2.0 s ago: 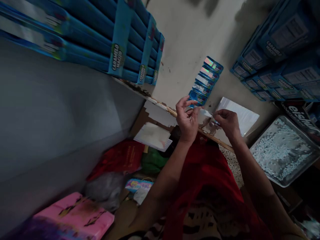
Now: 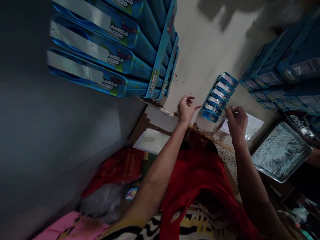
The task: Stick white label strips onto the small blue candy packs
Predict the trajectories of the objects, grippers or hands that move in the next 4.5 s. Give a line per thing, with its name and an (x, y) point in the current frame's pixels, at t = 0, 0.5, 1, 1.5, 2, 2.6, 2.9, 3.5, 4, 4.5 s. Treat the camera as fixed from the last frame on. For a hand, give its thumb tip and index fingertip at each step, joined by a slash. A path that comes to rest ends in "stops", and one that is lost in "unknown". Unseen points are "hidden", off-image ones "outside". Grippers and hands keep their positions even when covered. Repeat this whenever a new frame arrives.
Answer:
white label strip: (221, 124) (218, 126) (205, 117) (207, 117) (201, 118) (199, 114) (204, 120) (205, 113) hidden hidden
left hand: (201, 106)/(195, 101) (214, 120)/(209, 121) (202, 111)/(200, 113) (202, 109)/(197, 113) (198, 112)/(195, 115) (194, 111)/(191, 114) (200, 116)/(198, 119) (204, 111)/(199, 112) (199, 102)/(195, 102) (212, 96)/(207, 90)
right hand: (225, 106)/(229, 113) (219, 113)/(222, 117) (212, 115)/(216, 117) (219, 118)/(217, 115) (199, 138)/(207, 116) (203, 114)/(203, 117) (209, 120)/(208, 126) (211, 114)/(216, 119) (214, 110)/(222, 113) (215, 101)/(224, 105)

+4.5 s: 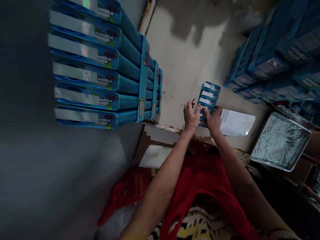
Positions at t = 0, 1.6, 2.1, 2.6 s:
six-pack tray of blue candy packs: (207, 103) (209, 116) hidden hidden
right hand: (204, 108)/(214, 108) (227, 94)/(222, 87) unknown

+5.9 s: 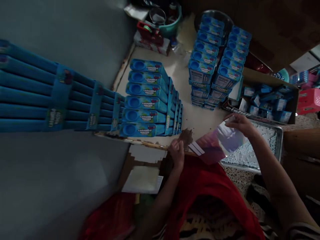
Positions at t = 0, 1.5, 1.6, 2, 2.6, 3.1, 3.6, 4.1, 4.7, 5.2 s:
glossy sheet of white labels: (218, 142) (207, 147) (203, 145) (191, 146) (205, 139) (203, 134) stops
white label strip: hidden hidden hidden hidden (200, 137) (137, 116) (126, 56) (141, 62) (138, 63) (138, 63)
white label strip: hidden hidden hidden hidden hidden hidden (160, 83) (166, 85) (154, 69) (102, 55)
left hand: (182, 138)/(182, 137) (195, 136)/(198, 133) (192, 135)/(195, 133) (186, 135)/(190, 135) (200, 140)/(194, 134) (114, 108)/(140, 98) (108, 42)/(111, 58) (125, 54)/(129, 69) (100, 55)/(112, 62) (79, 44)/(105, 68)
right hand: (224, 124)/(224, 120) (203, 143)/(201, 142) (201, 141)/(199, 143) (196, 142)/(192, 142) (203, 142)/(205, 144) (114, 118)/(156, 126) (146, 56)/(152, 64) (152, 63)/(159, 68) (114, 11)/(153, 27) (81, 31)/(132, 33)

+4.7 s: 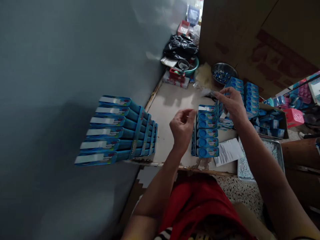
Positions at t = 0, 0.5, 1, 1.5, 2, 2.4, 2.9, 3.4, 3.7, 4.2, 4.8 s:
glossy sheet of white labels: (229, 151) (229, 151) (229, 151) (229, 151) (229, 151) (229, 151) (229, 151) (228, 150) (228, 151) (224, 155) (221, 154)
white label strip: (223, 115) (206, 113) (201, 116) (202, 115) (202, 115) stops
left hand: (198, 111)/(193, 111) (203, 111)/(200, 117) (201, 114)/(194, 118) (200, 114)/(194, 119) (200, 113)/(194, 118) (201, 115)/(194, 119) (187, 125)/(180, 129) (220, 151)/(217, 144) (217, 148)/(216, 147) (213, 150)/(212, 150) (228, 147)/(228, 151)
right hand: (211, 93)/(220, 95) (209, 107)/(218, 102) (205, 114)/(214, 109) (204, 113)/(215, 105) (207, 114)/(215, 107) (207, 115)/(214, 108) (205, 115)/(212, 105) (231, 150)/(229, 147) (223, 149)/(219, 143) (221, 156)/(219, 155) (239, 156)/(239, 157)

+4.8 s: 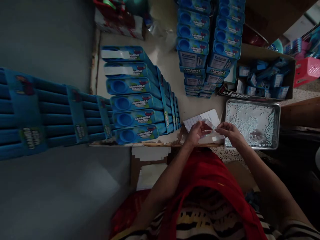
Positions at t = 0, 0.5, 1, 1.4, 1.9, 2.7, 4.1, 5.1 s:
white label strip: (210, 125) (184, 127) (113, 84) (119, 84) (120, 83) (118, 84) stops
white label strip: (218, 138) (194, 124) (149, 98) (147, 98) (147, 91) (102, 96) (123, 102) (123, 102)
left hand: (204, 119)/(208, 123) (167, 135)/(168, 138) (86, 78)/(94, 89) (99, 79)/(107, 91) (124, 94)/(120, 103) (86, 90)/(87, 105) unknown
right hand: (215, 129)/(218, 129) (187, 122)/(196, 125) (120, 79)/(142, 85) (126, 79)/(142, 79) (120, 77)/(149, 66) (95, 88)/(135, 70) (187, 100)/(188, 91) (206, 127)/(202, 124)

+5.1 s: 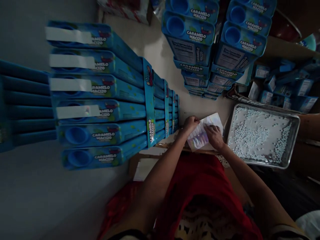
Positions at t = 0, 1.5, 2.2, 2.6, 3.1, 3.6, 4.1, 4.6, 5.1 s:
glossy sheet of white labels: (205, 132) (197, 136) (197, 136) (197, 136) (197, 136) (197, 136) hidden hidden hidden
white label strip: hidden (214, 136) (42, 132) (72, 137) (89, 134) (56, 141) stops
white label strip: hidden hidden (102, 172) (118, 174) (95, 172) hidden (45, 175) (57, 168) (106, 156)
left hand: (199, 122)/(199, 122) (212, 136)/(207, 135) outside/(4, 131) (9, 143)/(43, 138) (68, 132)/(87, 125) outside (20, 179)/(38, 177) (37, 168)/(52, 167) (103, 152)/(105, 139)
right hand: (208, 133)/(204, 128) (215, 142)/(222, 140) (64, 123)/(88, 130) (95, 130)/(112, 138) (54, 130)/(118, 125) unknown

